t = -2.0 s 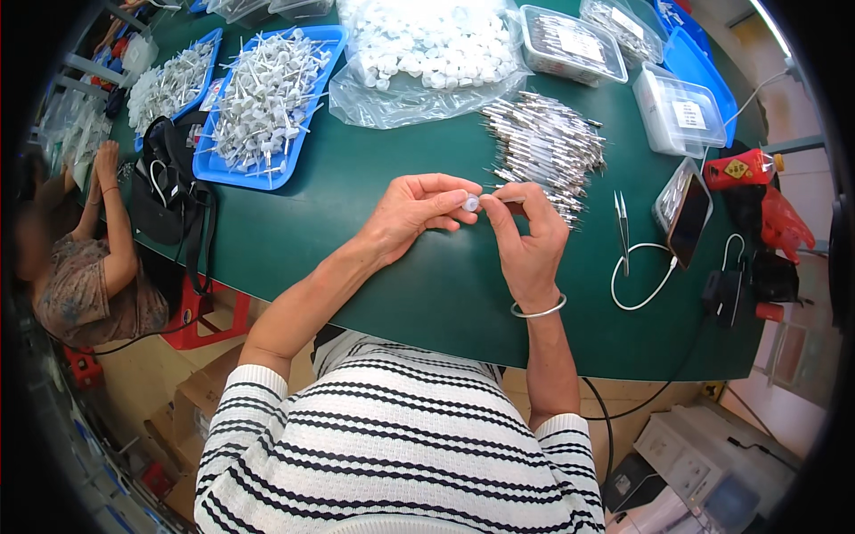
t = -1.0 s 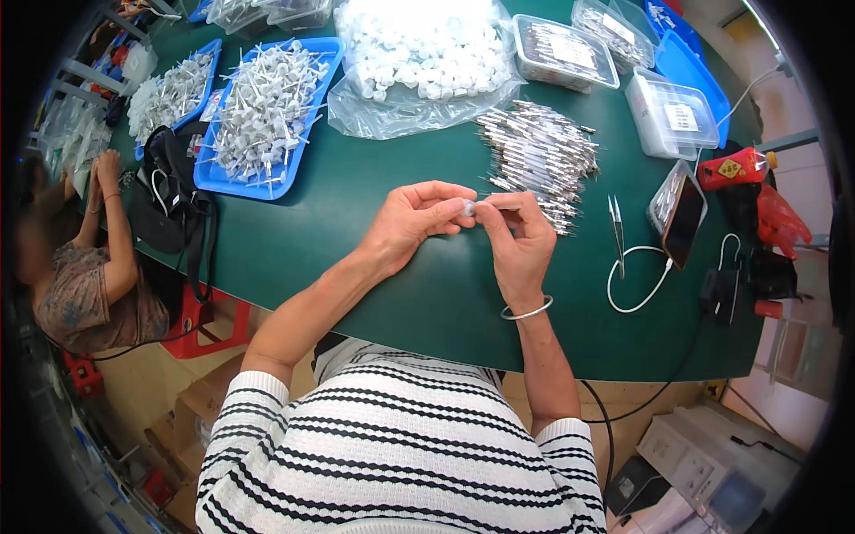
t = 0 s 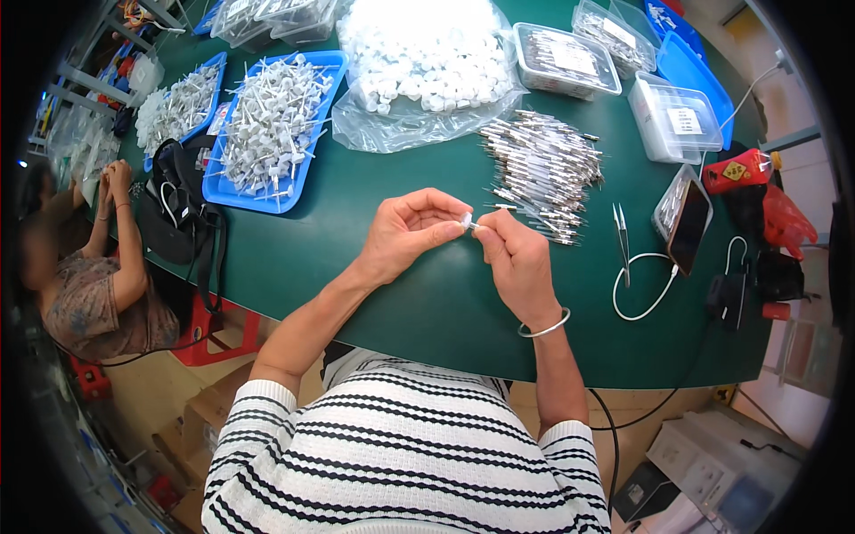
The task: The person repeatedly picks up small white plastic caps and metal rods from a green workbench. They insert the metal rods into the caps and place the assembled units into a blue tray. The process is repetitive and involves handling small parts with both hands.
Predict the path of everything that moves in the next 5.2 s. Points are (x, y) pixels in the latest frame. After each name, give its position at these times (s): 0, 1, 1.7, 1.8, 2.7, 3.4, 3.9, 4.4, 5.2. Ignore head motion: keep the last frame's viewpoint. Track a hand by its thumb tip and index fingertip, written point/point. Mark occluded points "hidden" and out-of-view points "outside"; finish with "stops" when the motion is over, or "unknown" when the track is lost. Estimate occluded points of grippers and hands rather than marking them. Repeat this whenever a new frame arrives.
small white plastic cap: hidden hidden hidden hidden hidden hidden hidden (390, 109) (416, 155)
thin metal rod: hidden hidden hidden hidden hidden hidden (538, 191) (530, 208) (529, 204)
left hand: (457, 229)/(464, 211) (467, 235)/(474, 219) (456, 227)/(453, 225) (455, 227)/(451, 224) (442, 207)/(444, 227) (239, 132)/(233, 135) (384, 110)/(381, 107) (388, 110)/(378, 106) (405, 150)/(412, 134)
right hand: (477, 230)/(482, 234) (482, 230)/(475, 233) (473, 234)/(484, 227) (473, 234)/(484, 227) (468, 241)/(477, 232) (515, 213)/(516, 206) (528, 196)/(529, 189) (526, 208)/(526, 197) (527, 206)/(523, 192)

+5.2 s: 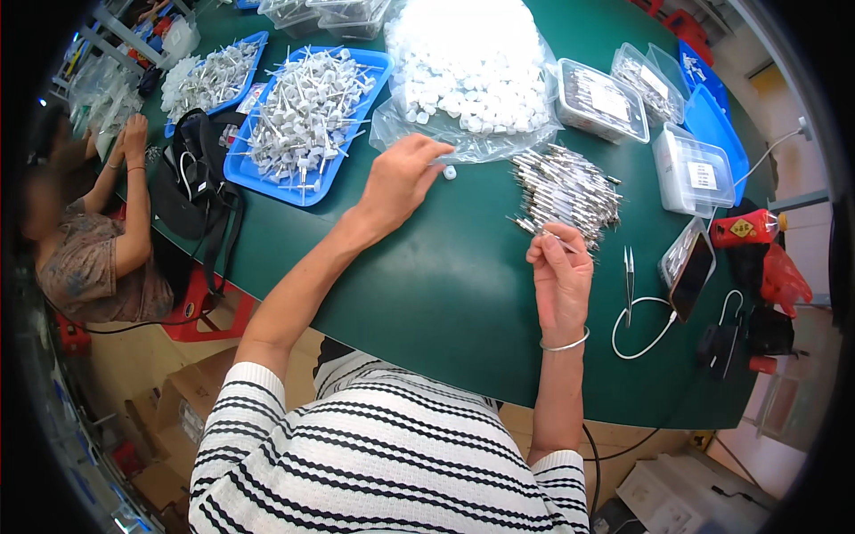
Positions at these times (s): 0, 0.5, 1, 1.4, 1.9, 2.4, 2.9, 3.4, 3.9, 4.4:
small white plastic cap: (449, 172) (469, 224) (495, 240) (486, 239) (484, 230) (486, 233) (488, 237) stops
thin metal rod: (552, 238) (538, 242) (525, 246) (516, 250) (532, 247) (533, 245) (528, 246) stops
left hand: (439, 165)/(448, 151) (477, 233)/(475, 227) (489, 246)/(500, 230) (480, 233)/(491, 231) (471, 222)/(487, 215) (474, 223)/(489, 220) (477, 225)/(491, 224) (478, 226)/(492, 227) stops
right hand: (549, 240)/(548, 225) (529, 245)/(528, 232) (516, 248)/(513, 233) (505, 252)/(502, 240) (517, 249)/(520, 236) (520, 247)/(519, 237) (512, 247)/(514, 240) stops

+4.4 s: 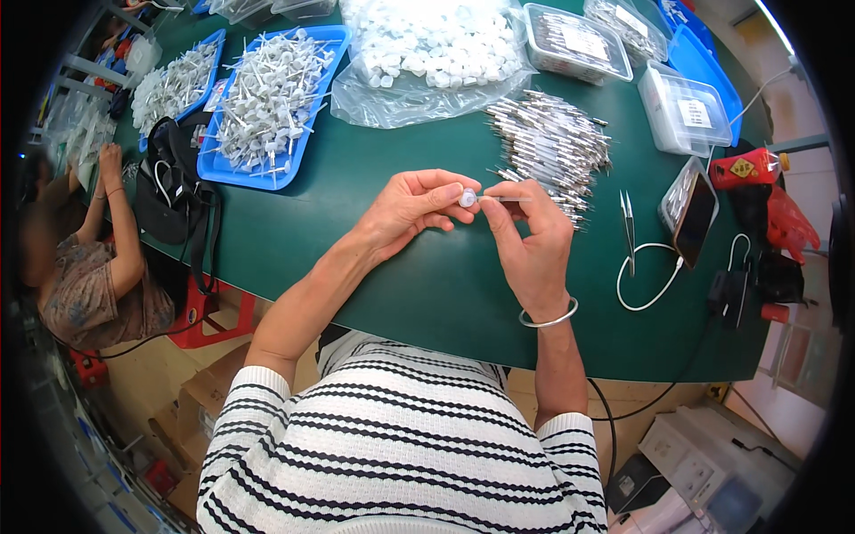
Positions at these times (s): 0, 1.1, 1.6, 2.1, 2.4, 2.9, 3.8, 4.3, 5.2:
small white plastic cap: (468, 198) (465, 198) (467, 198) (467, 198) (468, 198) (468, 201) (471, 199) (473, 204) (484, 213)
thin metal rod: (505, 199) (503, 202) (504, 200) (503, 202) (503, 203) (497, 204) (485, 205) (482, 208) hidden
left hand: (457, 184)/(473, 187) (456, 186)/(472, 186) (455, 187)/(472, 188) (456, 187)/(472, 187) (457, 189)/(472, 187) (459, 190)/(471, 188) (460, 202)/(469, 183) (462, 209)/(467, 193) (473, 223)/(480, 208)
right hand: (486, 202)/(495, 197) (486, 205)/(491, 197) (486, 203)/(492, 197) (486, 204)/(492, 196) (489, 205)/(494, 198) (484, 206)/(485, 196) (486, 214)/(491, 212) (485, 213)/(494, 216) (487, 217)/(481, 221)

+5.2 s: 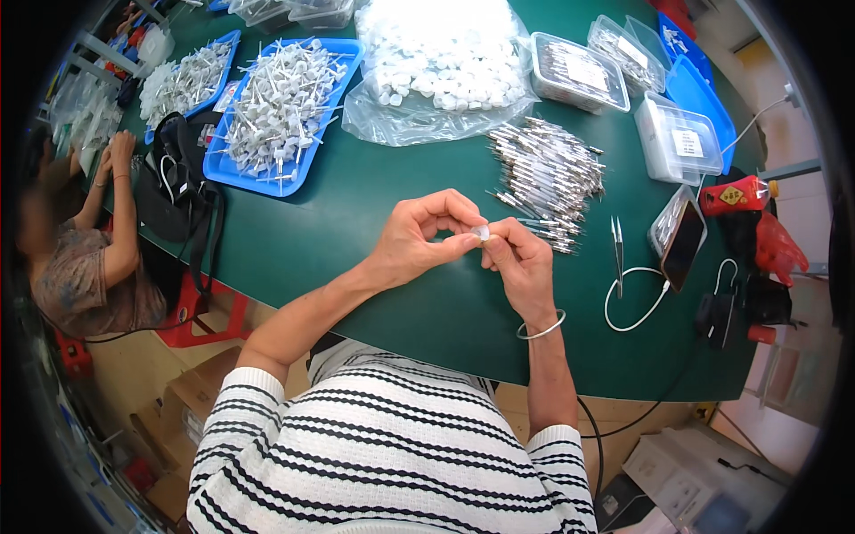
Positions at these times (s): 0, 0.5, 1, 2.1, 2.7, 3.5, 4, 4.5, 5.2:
small white plastic cap: (482, 232) (477, 234) (468, 255) hidden hidden hidden hidden hidden hidden
thin metal rod: hidden hidden hidden hidden (553, 209) (518, 205) (517, 213) (511, 216) (506, 219)
left hand: (472, 242)/(479, 227) (461, 241)/(468, 226) (471, 249)/(471, 241) (257, 148)/(253, 139) (397, 101)/(388, 97) (466, 209)/(475, 207) (460, 194)/(473, 198) (462, 193)/(472, 208) (461, 194)/(471, 209)
right hand: (485, 237)/(479, 240) (486, 236)/(473, 248) (475, 253)/(466, 266) (517, 202)/(520, 199) (544, 212)/(541, 196) (514, 209)/(507, 195) (506, 216)/(509, 205) (499, 219)/(503, 209) (492, 220)/(496, 213)

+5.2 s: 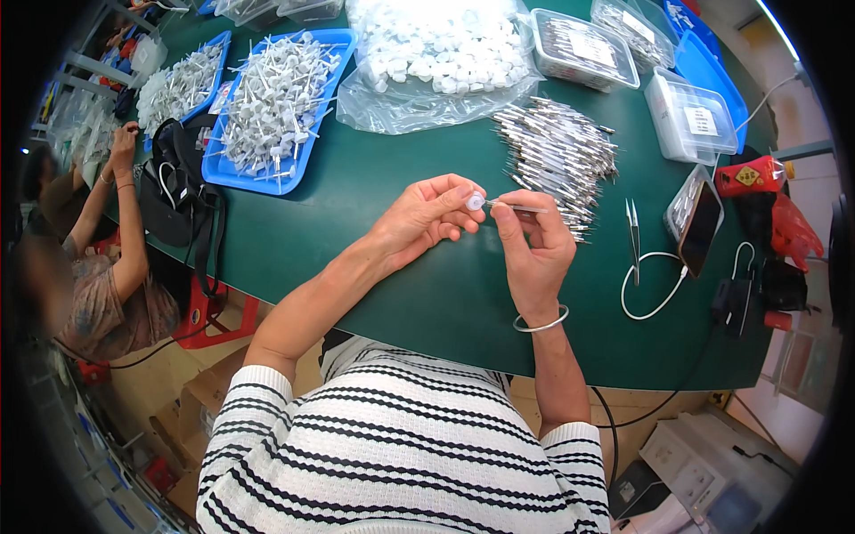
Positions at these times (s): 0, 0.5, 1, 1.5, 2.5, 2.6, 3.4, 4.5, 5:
thin metal rod: (514, 207) (513, 209) (513, 209) (512, 210) (508, 211) (508, 211) (505, 213) (493, 212) (491, 212)
right hand: (499, 208)/(503, 201) (497, 210)/(502, 202) (497, 211)/(503, 204) (495, 212)/(500, 204) (495, 216)/(499, 208) (496, 216)/(499, 207) (494, 218)/(497, 208) (496, 217)/(502, 205) (493, 216)/(504, 220)

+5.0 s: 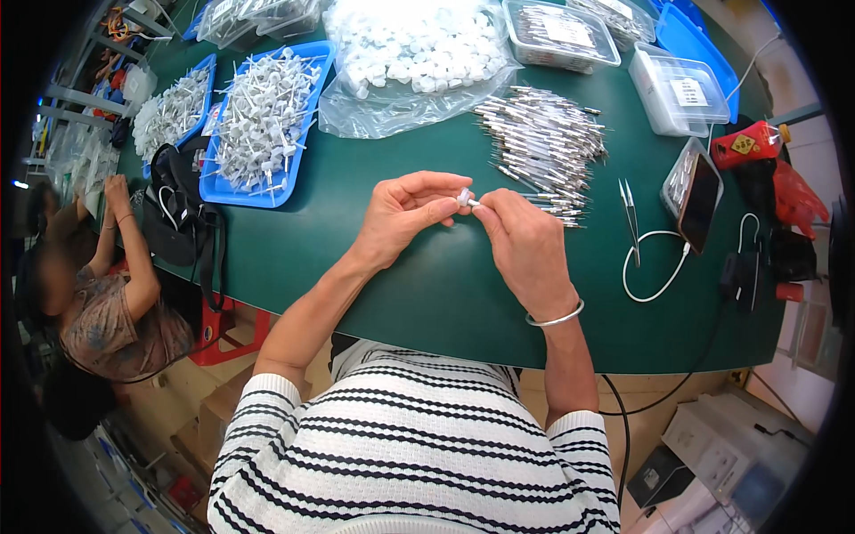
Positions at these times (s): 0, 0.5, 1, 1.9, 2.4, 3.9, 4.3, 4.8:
thin metal rod: hidden hidden hidden hidden hidden hidden (540, 172) (518, 173)
left hand: (455, 202)/(465, 181) (454, 206)/(460, 194) (457, 212)/(459, 199) (453, 206)/(456, 208) (451, 201)/(455, 198) (424, 89)/(425, 82) stops
right hand: (479, 209)/(491, 212) (475, 211)/(491, 216) (475, 211)/(480, 213) (478, 211)/(486, 203) (466, 218)/(478, 211) (516, 173)/(521, 168) (526, 177)/(526, 158) (528, 176)/(517, 164)

